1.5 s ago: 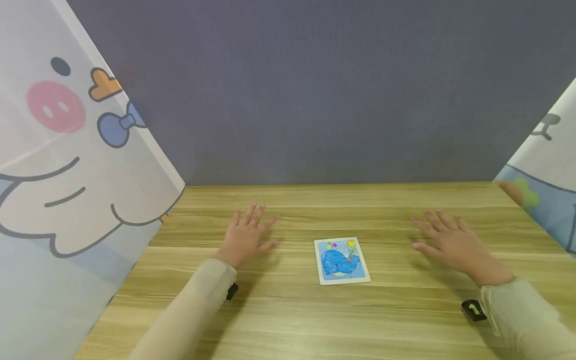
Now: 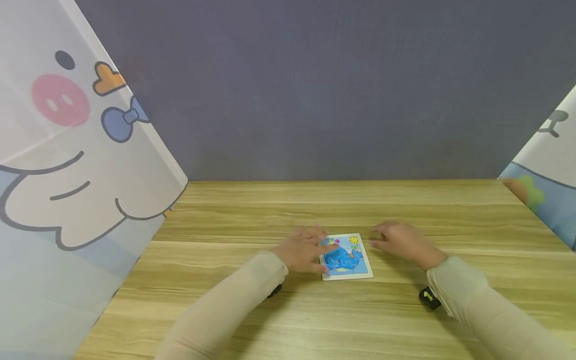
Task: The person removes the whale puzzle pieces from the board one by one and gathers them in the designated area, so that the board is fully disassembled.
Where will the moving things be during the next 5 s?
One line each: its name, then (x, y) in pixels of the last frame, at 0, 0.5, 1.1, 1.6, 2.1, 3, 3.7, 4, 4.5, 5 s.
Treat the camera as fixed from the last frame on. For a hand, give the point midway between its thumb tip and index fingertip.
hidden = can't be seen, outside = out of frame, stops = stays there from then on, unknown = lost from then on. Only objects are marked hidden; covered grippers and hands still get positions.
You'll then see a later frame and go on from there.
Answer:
right hand: (374, 241) (363, 244) (357, 247) (357, 247) (356, 247) (353, 251) (352, 254) (352, 253) (349, 254) (351, 257)

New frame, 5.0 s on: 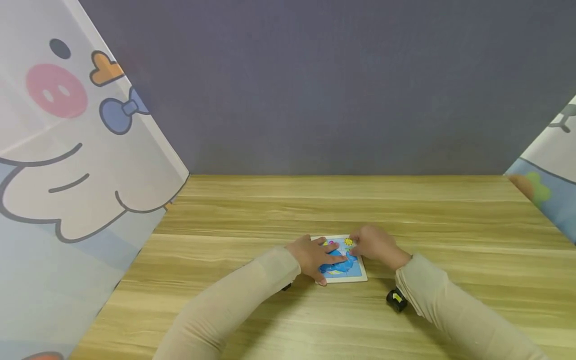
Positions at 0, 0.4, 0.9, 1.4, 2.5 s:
puzzle piece with yellow sun: (348, 244) (348, 244) (347, 244) (345, 240) (361, 234)
right hand: (353, 254) (352, 251) (352, 254) (347, 247) (363, 230)

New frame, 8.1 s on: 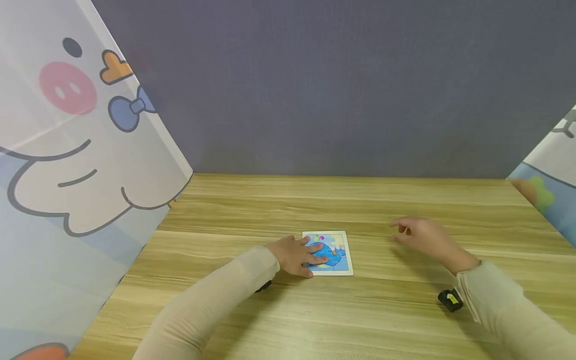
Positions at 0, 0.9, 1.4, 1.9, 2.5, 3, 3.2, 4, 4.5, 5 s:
right hand: (395, 236) (362, 247) (350, 251) (345, 256) stops

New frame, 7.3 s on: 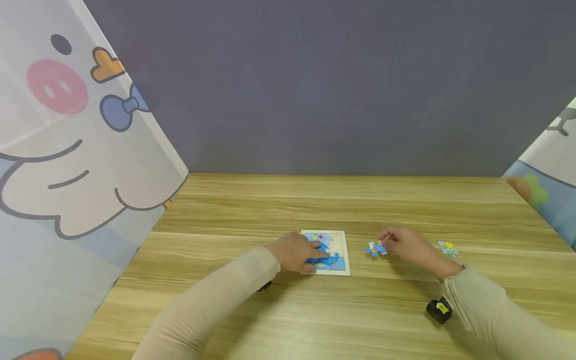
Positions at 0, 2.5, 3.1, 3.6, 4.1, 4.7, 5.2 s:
blue puzzle edge piece with whale's back: (376, 249) hidden hidden (459, 272) stops

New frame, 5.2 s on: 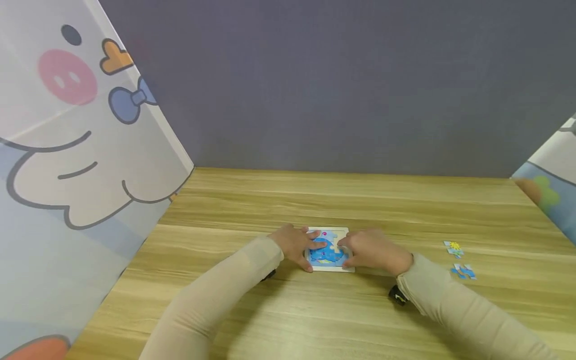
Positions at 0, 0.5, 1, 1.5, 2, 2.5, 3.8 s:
light blue puzzle corner piece: (340, 260) (340, 260) (342, 259) (345, 256) (366, 260) (387, 264) (451, 286)
right hand: (344, 262) (344, 264) (343, 257) (347, 253) (364, 254) (387, 260) (456, 284)

